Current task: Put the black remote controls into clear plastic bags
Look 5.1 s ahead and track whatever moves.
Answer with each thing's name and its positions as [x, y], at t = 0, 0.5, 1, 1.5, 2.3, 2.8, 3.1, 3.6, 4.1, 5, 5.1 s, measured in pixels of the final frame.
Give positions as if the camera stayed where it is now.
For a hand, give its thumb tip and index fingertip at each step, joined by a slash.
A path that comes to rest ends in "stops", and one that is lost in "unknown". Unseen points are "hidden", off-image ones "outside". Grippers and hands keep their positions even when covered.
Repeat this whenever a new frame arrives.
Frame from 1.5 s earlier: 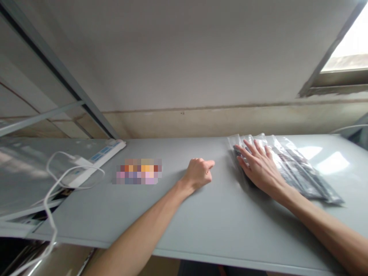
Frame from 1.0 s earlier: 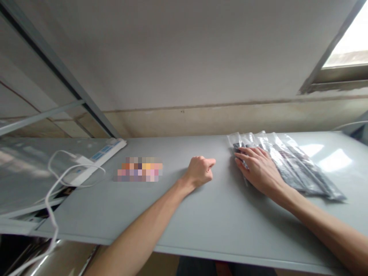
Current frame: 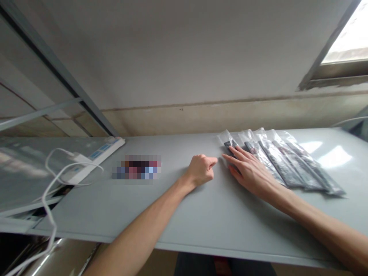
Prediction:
black remote control: [236, 156] [230, 155] [223, 159] [223, 159] [225, 162] [226, 156] [221, 151] [221, 144] [210, 130] [201, 142] [204, 149]
clear plastic bag: [232, 150] [226, 149] [217, 151] [217, 151] [220, 155] [218, 149] [214, 150] [216, 144] [206, 133] [255, 100] [237, 123]
left hand: [208, 172]/[207, 170] [208, 172]/[207, 171] [209, 168]/[209, 170] [209, 167]/[212, 172] [209, 165]/[212, 171] [211, 145]/[218, 147] [206, 140]/[208, 143] [197, 137]/[201, 139] [190, 137]/[192, 137] [206, 142]/[201, 138] [211, 147]/[203, 140]
right hand: [230, 164]/[223, 156] [228, 168]/[219, 158] [226, 171]/[214, 162] [226, 170]/[215, 160] [231, 169]/[218, 154] [227, 163]/[223, 147] [232, 153]/[234, 138] [247, 134]/[245, 147] [225, 111]/[228, 133] [281, 102]/[279, 105] [259, 122]/[267, 119]

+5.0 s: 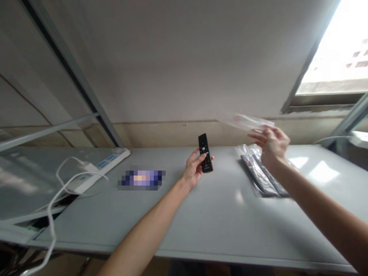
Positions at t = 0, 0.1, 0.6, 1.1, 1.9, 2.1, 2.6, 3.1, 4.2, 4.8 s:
black remote control: [205, 153] [208, 159] [208, 172] [212, 180] [208, 187] stops
clear plastic bag: [246, 122] [234, 138] [228, 148] [215, 156] stops
left hand: [208, 154]/[203, 151] [213, 158]/[205, 152] [215, 160]/[206, 149] [213, 168]/[215, 163] [215, 172]/[213, 158] [215, 175]/[213, 159] [217, 179]/[220, 163] [216, 176]/[218, 158] [216, 176]/[219, 162] [216, 175]/[219, 162]
right hand: [267, 123]/[266, 125] [252, 138]/[258, 136] [241, 151]/[245, 143] [240, 157]/[232, 159] [237, 157]/[230, 152] [227, 167]/[221, 159] [224, 172]/[217, 163] [222, 174]/[217, 160] [222, 173]/[219, 161] [223, 172]/[221, 161]

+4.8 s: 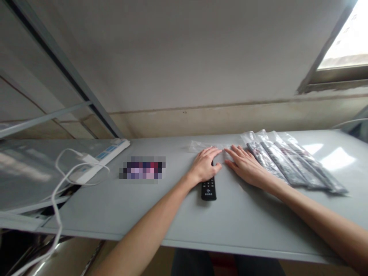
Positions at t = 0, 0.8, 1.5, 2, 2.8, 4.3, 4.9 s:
black remote control: [265, 161] [258, 160] [224, 148] [227, 140] [222, 128] [198, 138] [198, 138]
clear plastic bag: [262, 157] [255, 155] [218, 145] [220, 140] [219, 130] [239, 140] [234, 145]
left hand: [218, 164]/[222, 151] [217, 165]/[222, 155] [219, 143]/[220, 148] [207, 138]/[206, 144] [199, 135]/[199, 140] [204, 142]/[202, 142] [200, 141]/[198, 140]
right hand: [226, 161]/[224, 150] [246, 154]/[245, 148] [228, 155]/[227, 144] [245, 135]/[241, 141] [245, 107]/[247, 122] [273, 131]/[273, 135] [251, 135]/[256, 140]

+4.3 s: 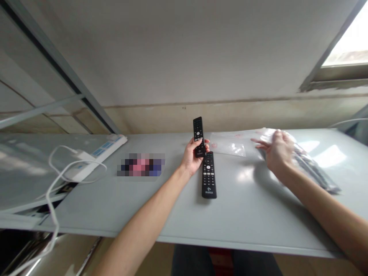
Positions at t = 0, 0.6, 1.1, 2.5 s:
black remote control: [199, 137] [197, 136] [194, 135] [237, 161]
clear plastic bag: [239, 139] [234, 144] [228, 145] [228, 145]
left hand: [204, 140]/[202, 140] [200, 139]/[198, 138] [198, 136]/[195, 136] [223, 154]/[216, 167]
right hand: [274, 130]/[273, 134] [252, 135]/[255, 139] [232, 154]/[226, 147] [232, 149]/[239, 160]

